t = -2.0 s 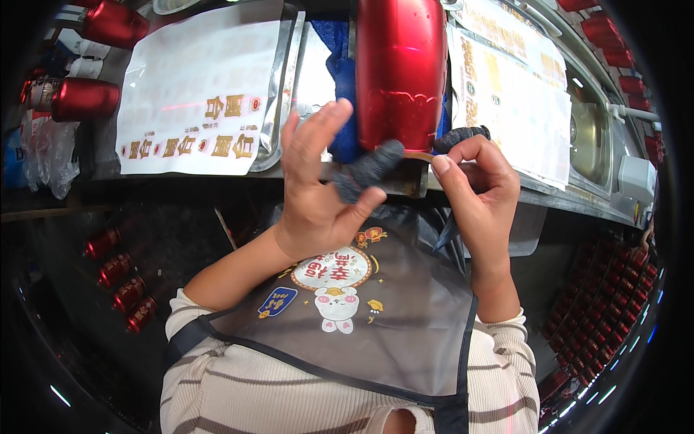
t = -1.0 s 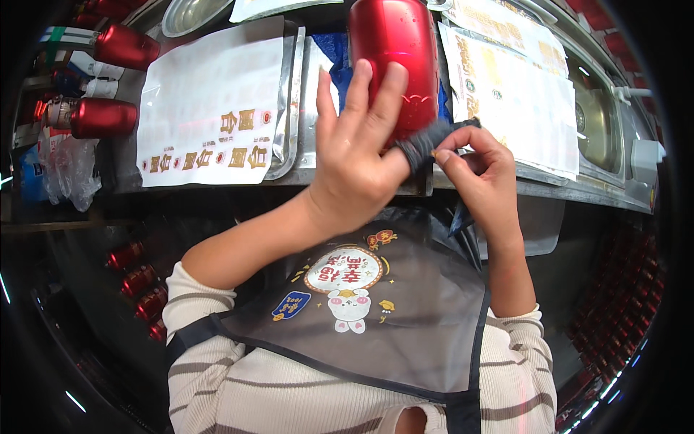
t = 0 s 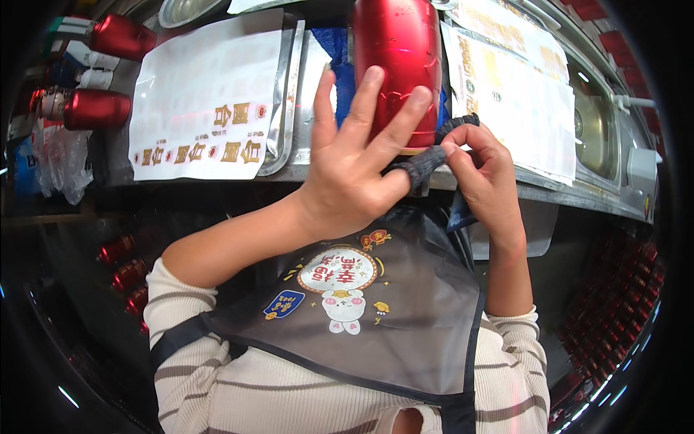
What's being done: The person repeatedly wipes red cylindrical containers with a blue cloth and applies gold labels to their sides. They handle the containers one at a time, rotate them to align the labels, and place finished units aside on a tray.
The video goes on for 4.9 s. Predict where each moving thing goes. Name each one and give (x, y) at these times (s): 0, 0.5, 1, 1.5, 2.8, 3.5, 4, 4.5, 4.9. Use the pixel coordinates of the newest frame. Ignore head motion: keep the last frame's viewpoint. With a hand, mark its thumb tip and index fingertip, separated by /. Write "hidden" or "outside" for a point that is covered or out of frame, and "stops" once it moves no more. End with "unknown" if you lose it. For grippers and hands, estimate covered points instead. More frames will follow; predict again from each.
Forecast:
red metallic bottle: (398, 60) (391, 67) (394, 60) (389, 67) (391, 66) (386, 70) (395, 57) (388, 67) (391, 64)
thin gold decal strip: (412, 151) (399, 156) (398, 156) (398, 156) (406, 155) (396, 156) (394, 155) (391, 154) (408, 152)
dark blue squeegee card: (461, 213) (473, 229) (461, 219) (472, 228) (468, 228) (461, 229) (460, 217) (455, 224) (455, 218)
left hand: (395, 163)/(408, 147) (358, 181)/(356, 148) (399, 163)/(416, 133) (356, 181)/(353, 150) (365, 171)/(381, 152) (359, 183)/(355, 151) (398, 156)/(413, 131) (361, 183)/(351, 149) (382, 172)/(384, 154)
right hand: (442, 148)/(446, 152) (444, 168)/(453, 169) (438, 159)/(444, 159) (445, 163)/(451, 167) (443, 162)/(447, 165) (436, 161)/(441, 165) (433, 152)/(434, 157) (434, 157)/(437, 159) (431, 152)/(435, 154)

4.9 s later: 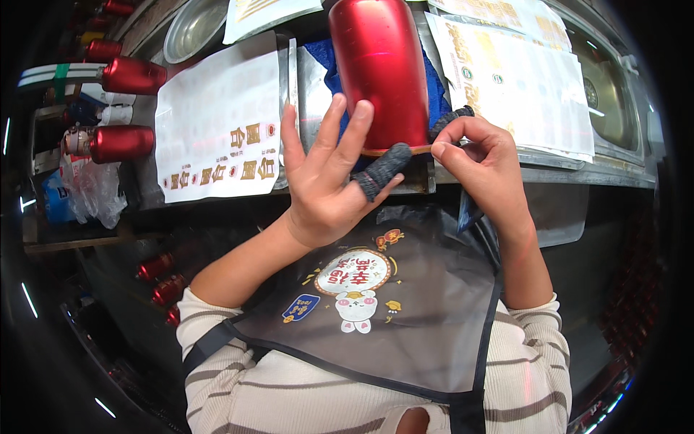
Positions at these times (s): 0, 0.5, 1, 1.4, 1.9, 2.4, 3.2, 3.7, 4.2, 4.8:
thin gold decal strip: (412, 150) (393, 153) (407, 150) (391, 149) (399, 153) (384, 155) (386, 147) (381, 149) (406, 148) (407, 160)
dark blue squeegee card: (468, 212) (460, 218) (424, 214) (444, 216) (429, 216) (412, 217) (434, 213) (430, 186) (498, 114) (537, 65)
left hand: (389, 174)/(388, 155) (375, 169)/(359, 125) (376, 183)/(367, 157) (395, 159)/(405, 125) (367, 183)/(353, 148) (367, 182)/(364, 152) (385, 169)/(394, 158) (368, 149)/(349, 92) (359, 143)/(346, 87) (405, 162)/(358, 60)
right hand: (436, 147)/(440, 149) (429, 154)/(434, 154) (395, 150)/(436, 138) (431, 150)/(436, 139) (383, 155)/(427, 128) (403, 149)/(421, 129) (441, 146)/(437, 135) (416, 182)/(411, 167) (391, 187)/(375, 170) (517, 27)/(515, 18)

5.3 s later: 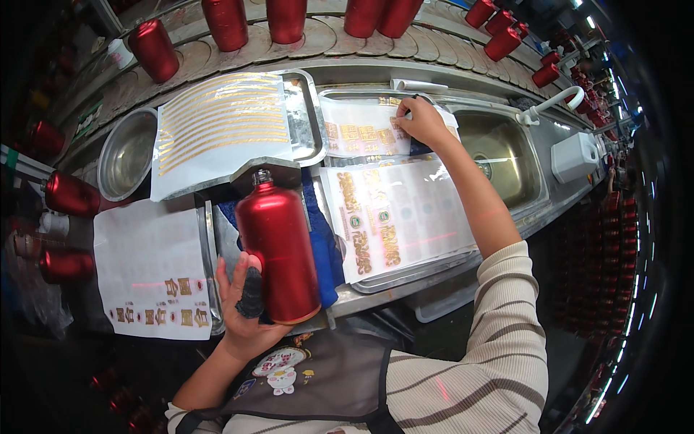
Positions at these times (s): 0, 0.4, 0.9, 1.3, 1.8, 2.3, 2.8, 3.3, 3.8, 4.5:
red metallic bottle: (278, 250) (286, 246) (288, 245) (284, 249) (285, 251) (285, 253) (283, 254) (288, 249) (286, 254) (294, 245)
dark blue squeegee card: (419, 145) (425, 149) (385, 306) (348, 265) (342, 295) (339, 295) (357, 224) (298, 318) (300, 251) (358, 267)
square gold label decal: (397, 119) (391, 114) (302, 284) (280, 243) (288, 241) (287, 242) (286, 243) (295, 243) (297, 241) (288, 234)
left hand: (303, 312)/(257, 262) (309, 309)/(248, 247) (313, 297)/(270, 246) (288, 262)/(259, 234) (285, 267)/(264, 243) (285, 267)/(255, 216) (287, 277)/(252, 220) (263, 273)/(251, 220) (250, 260)/(268, 241) (318, 308)/(283, 253)
right hand: (398, 121)/(402, 116) (402, 109)/(403, 98) (321, 262)/(309, 242) (289, 222)/(275, 205) (296, 244)/(322, 202) (294, 245)/(320, 205) (353, 213)/(359, 181) (310, 305)/(296, 309) (315, 284)/(304, 286) (358, 256)/(358, 240)

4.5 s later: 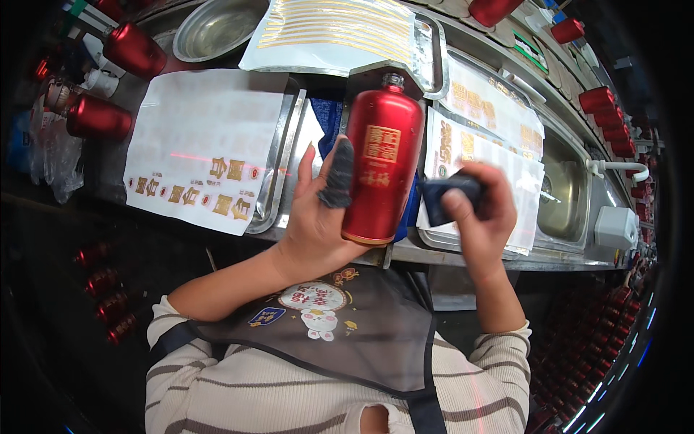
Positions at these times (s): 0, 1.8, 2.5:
red metallic bottle: (382, 161) (405, 164) (404, 166)
thin gold decal strip: (367, 240) (385, 236) (387, 237)
dark blue squeegee card: (445, 200) (440, 248) (440, 244)
gold two-character decal: (232, 169) (240, 165) (179, 106)
left hand: (372, 238)/(375, 161) (250, 152)/(219, 103) (167, 91)/(145, 94)

